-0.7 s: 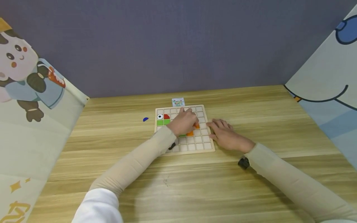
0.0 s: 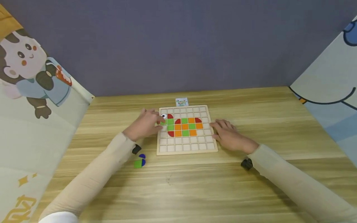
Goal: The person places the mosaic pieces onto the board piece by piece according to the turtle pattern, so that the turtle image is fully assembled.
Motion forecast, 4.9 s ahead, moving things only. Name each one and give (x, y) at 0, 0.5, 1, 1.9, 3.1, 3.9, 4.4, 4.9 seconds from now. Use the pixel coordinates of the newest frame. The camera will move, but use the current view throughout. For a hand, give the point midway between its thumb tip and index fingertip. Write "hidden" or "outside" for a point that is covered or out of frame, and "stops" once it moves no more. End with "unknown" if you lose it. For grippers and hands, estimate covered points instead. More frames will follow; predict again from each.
green square tile: (138, 164) (138, 164) (139, 162) (140, 155) (138, 151) (173, 134) (195, 132) (201, 133)
left hand: (165, 127) (146, 148) (144, 161) (145, 160) (139, 154) (174, 137) (195, 136) (202, 135)

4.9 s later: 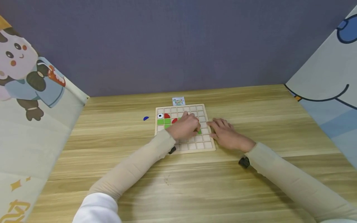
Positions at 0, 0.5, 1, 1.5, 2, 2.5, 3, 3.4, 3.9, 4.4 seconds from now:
blue semicircle tile: (141, 155) (141, 155) (141, 155) (141, 155) (140, 155) (140, 152) (141, 152) (148, 144) (166, 129) (186, 122)
left hand: (200, 135) (200, 136) (184, 130) (151, 143) (143, 158) (143, 155) (143, 154) (151, 146) (168, 131) (189, 125)

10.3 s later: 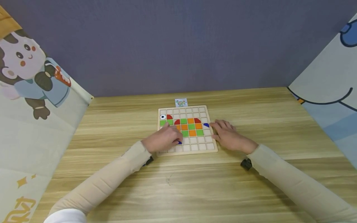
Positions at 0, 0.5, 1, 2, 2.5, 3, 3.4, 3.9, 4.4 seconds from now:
blue semicircle tile: (143, 163) (143, 163) (143, 163) (145, 164) (146, 164) (158, 157) (178, 146) (199, 141) (203, 139)
left hand: (181, 144) (174, 143) (158, 156) (146, 169) (147, 168) (160, 160) (179, 150) (202, 143) (204, 141)

